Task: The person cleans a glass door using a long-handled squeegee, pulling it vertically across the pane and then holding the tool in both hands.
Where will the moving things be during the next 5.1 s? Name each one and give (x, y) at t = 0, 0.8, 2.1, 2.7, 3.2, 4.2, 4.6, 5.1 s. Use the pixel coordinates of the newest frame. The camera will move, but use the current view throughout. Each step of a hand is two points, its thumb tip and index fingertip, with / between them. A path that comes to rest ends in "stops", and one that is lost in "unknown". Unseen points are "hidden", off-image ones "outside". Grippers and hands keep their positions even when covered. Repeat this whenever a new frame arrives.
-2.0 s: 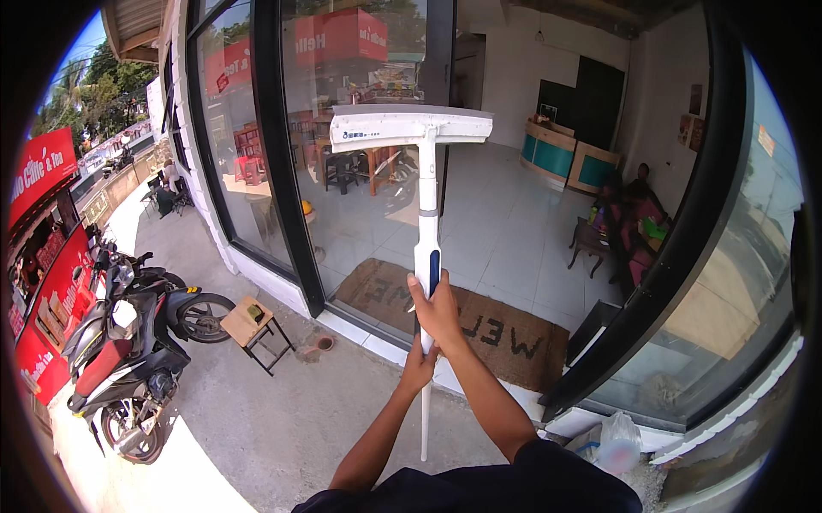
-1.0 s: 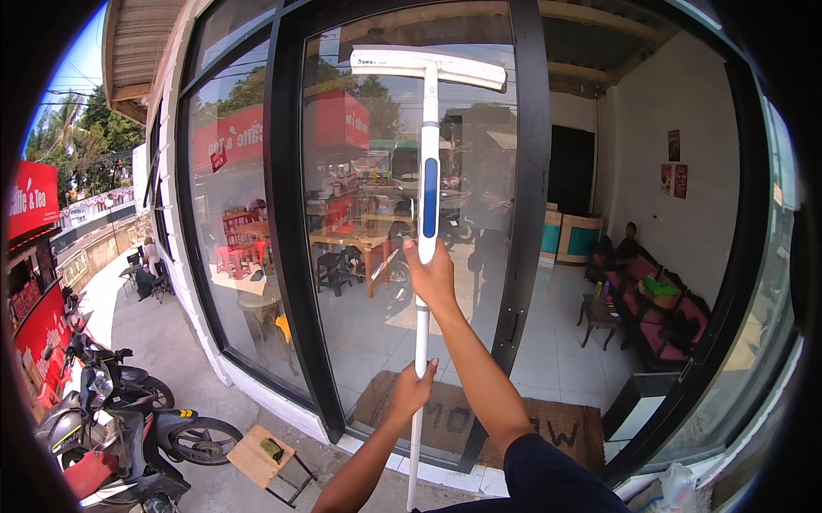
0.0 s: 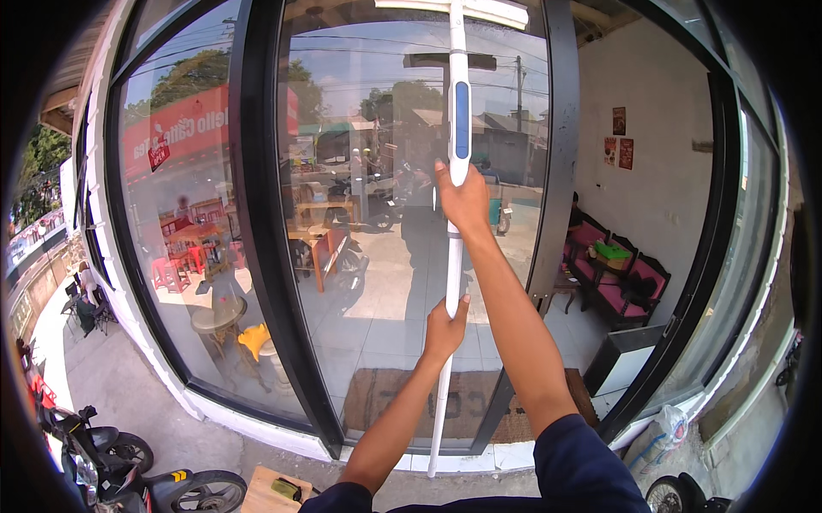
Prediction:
white long-handled squeegee with blue inset: (455, 228) (420, 193) (451, 236) (488, 135) (487, 187) (467, 179) (442, 212) (405, 137)
left hand: (468, 296)/(461, 313) (420, 283)/(418, 293) (434, 317)/(442, 336) (482, 230)/(483, 237) (494, 294)/(486, 277) (473, 320)/(472, 319) (437, 334)/(449, 342) (364, 308)/(379, 291)
right hand: (441, 165)/(449, 177) (409, 125)/(428, 140) (452, 385)/(447, 377) (475, 361)/(460, 379) (473, 406)/(461, 423) (461, 408)/(450, 423) (438, 429)/(431, 438) (395, 367)/(385, 384)

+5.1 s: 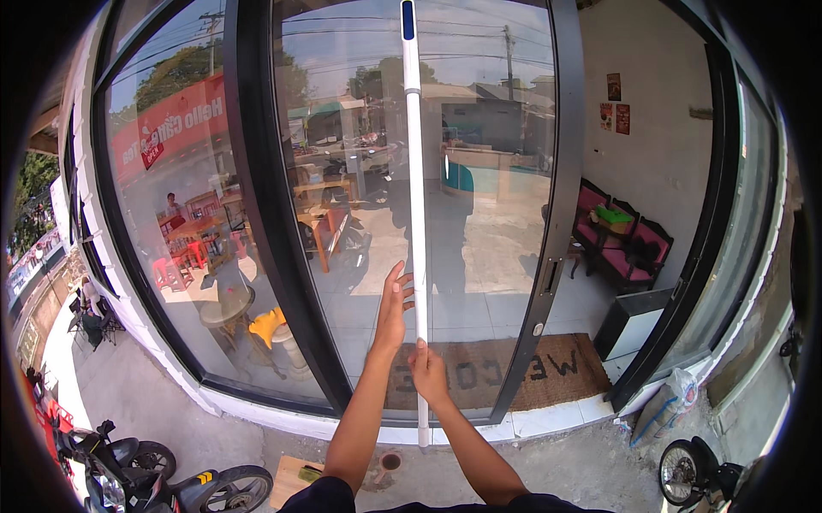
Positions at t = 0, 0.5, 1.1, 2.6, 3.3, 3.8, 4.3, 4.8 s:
white long-handled squeegee with blue inset: (414, 109) (405, 215) (349, 105) (332, 174) (337, 106) (383, 220) (387, 110) (434, 205)
left hand: (391, 282)/(400, 265) (385, 331)/(394, 322) (313, 282)/(327, 265) (302, 308)/(301, 286) (319, 334)/(317, 318) (341, 354)/(340, 344) (372, 381)/(386, 382) (388, 394)/(398, 393)
right hand: (421, 341)/(411, 359) (394, 417)/(389, 430) (346, 334)/(345, 351) (334, 383)/(333, 391) (356, 316)/(353, 333) (377, 417)/(377, 427) (391, 343)/(382, 360) (416, 405)/(409, 418)

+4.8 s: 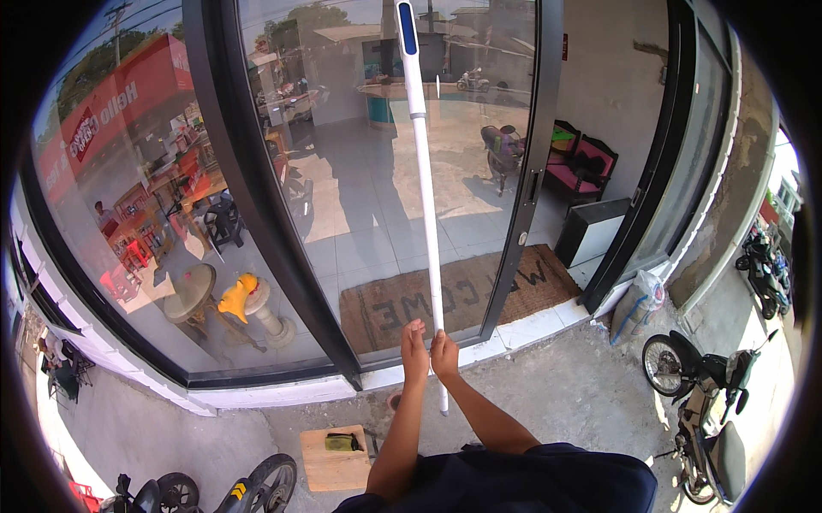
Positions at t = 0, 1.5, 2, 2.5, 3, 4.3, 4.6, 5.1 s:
white long-handled squeegee with blue inset: (420, 124) (502, 60) (499, 74) (488, 212) (503, 265) (450, 328) (471, 324) (523, 318)
left hand: (412, 327)/(418, 323) (487, 318)/(488, 316) (490, 303)/(487, 299) (497, 270)/(507, 281) (501, 335)/(505, 344) (457, 391)/(462, 396) (472, 389)/(474, 394) (510, 383)/(508, 382)
right hand: (440, 330)/(433, 347) (527, 275)/(514, 297) (526, 284)/(514, 301) (515, 332)/(510, 324) (493, 200)/(488, 199) (421, 261)/(431, 274) (442, 256)/(450, 271) (518, 249)/(520, 269)

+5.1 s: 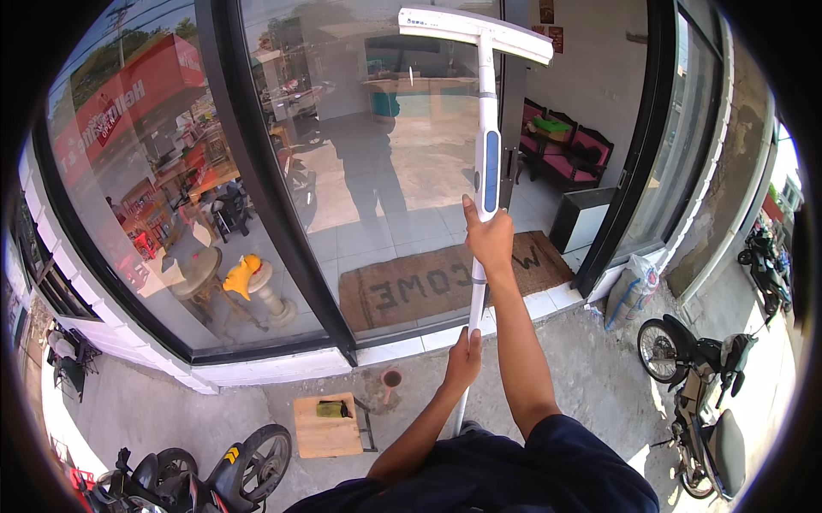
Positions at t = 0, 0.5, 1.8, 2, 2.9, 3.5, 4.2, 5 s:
white long-handled squeegee with blue inset: (480, 267) (501, 263) (433, 278) (429, 270) (357, 219) (344, 186) (351, 194) (324, 132)
left hand: (475, 333)/(476, 336) (495, 327)/(494, 331) (450, 327)/(458, 334) (445, 322)/(455, 329) (370, 269)/(387, 284) (368, 255)/(356, 245) (397, 331)/(369, 304) (372, 270)/(345, 240)
right hand: (463, 199)/(470, 219) (493, 197)/(493, 215) (399, 223)/(409, 231) (398, 212)/(405, 214) (418, 373)/(405, 389) (411, 377)/(403, 403) (409, 378)/(406, 395) (390, 331)/(384, 348)

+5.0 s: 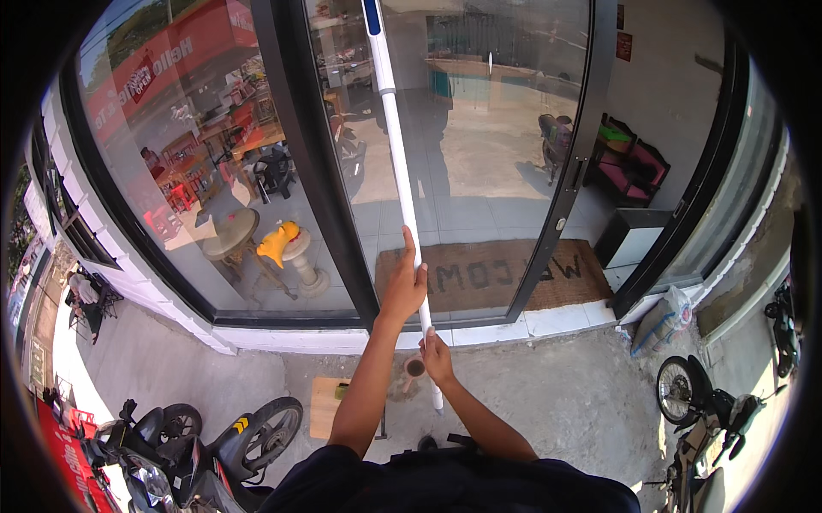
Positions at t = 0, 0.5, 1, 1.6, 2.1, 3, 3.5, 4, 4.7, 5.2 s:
white long-handled squeegee with blue inset: (390, 109) (448, 240) (464, 131) (488, 238) (532, 114) (537, 175) (547, 134) (519, 243) (500, 212) (476, 226)
left hand: (426, 270)/(402, 233) (457, 371)/(444, 344) (482, 287)/(468, 253) (501, 364)/(492, 337) (540, 265)/(532, 228) (546, 323)/(539, 291) (552, 282)/(546, 248) (529, 368)/(519, 342) (509, 352)/(500, 327) (493, 362)/(484, 339)
right hand: (432, 333)/(421, 348) (438, 410)/(443, 422) (458, 334)/(460, 353) (470, 400)/(476, 415) (507, 317)/(509, 333) (514, 364)/(515, 376) (530, 331)/(522, 341) (505, 401)/(504, 414) (488, 388)/(486, 400) (476, 398)/(477, 400)

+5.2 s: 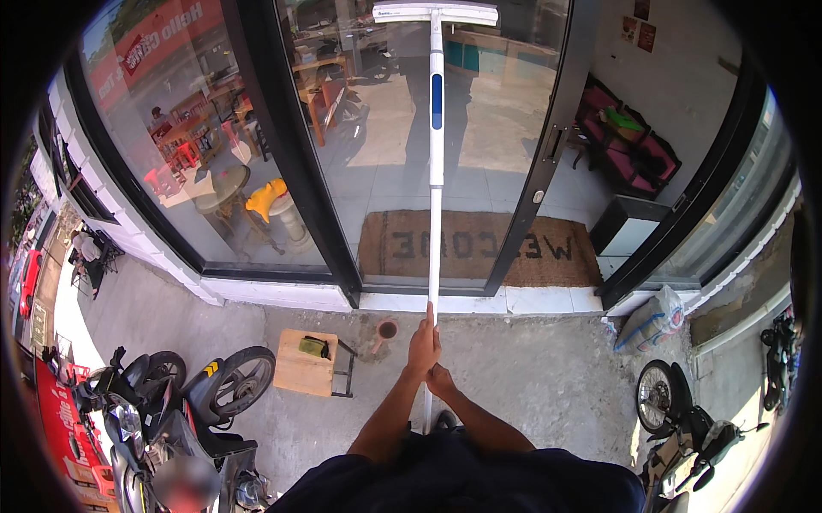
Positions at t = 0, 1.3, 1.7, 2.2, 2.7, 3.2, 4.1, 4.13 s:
white long-handled squeegee with blue inset: (437, 187) (352, 115) (366, 208) (356, 203) (353, 163) (415, 248) (498, 265) (499, 267)
left hand: (438, 328)/(429, 302) (360, 279)/(347, 249) (368, 345)/(354, 320) (358, 344)/(345, 319) (338, 236)/(361, 246) (397, 311)/(407, 329) (482, 327)/(487, 344) (482, 328)/(488, 346)
right hand: (424, 365)/(427, 367) (359, 325)/(368, 323) (368, 379)/(370, 382) (353, 378)/(356, 365) (360, 357)/(367, 371) (425, 244)/(441, 237) (493, 199)/(497, 224) (495, 202)/(498, 226)

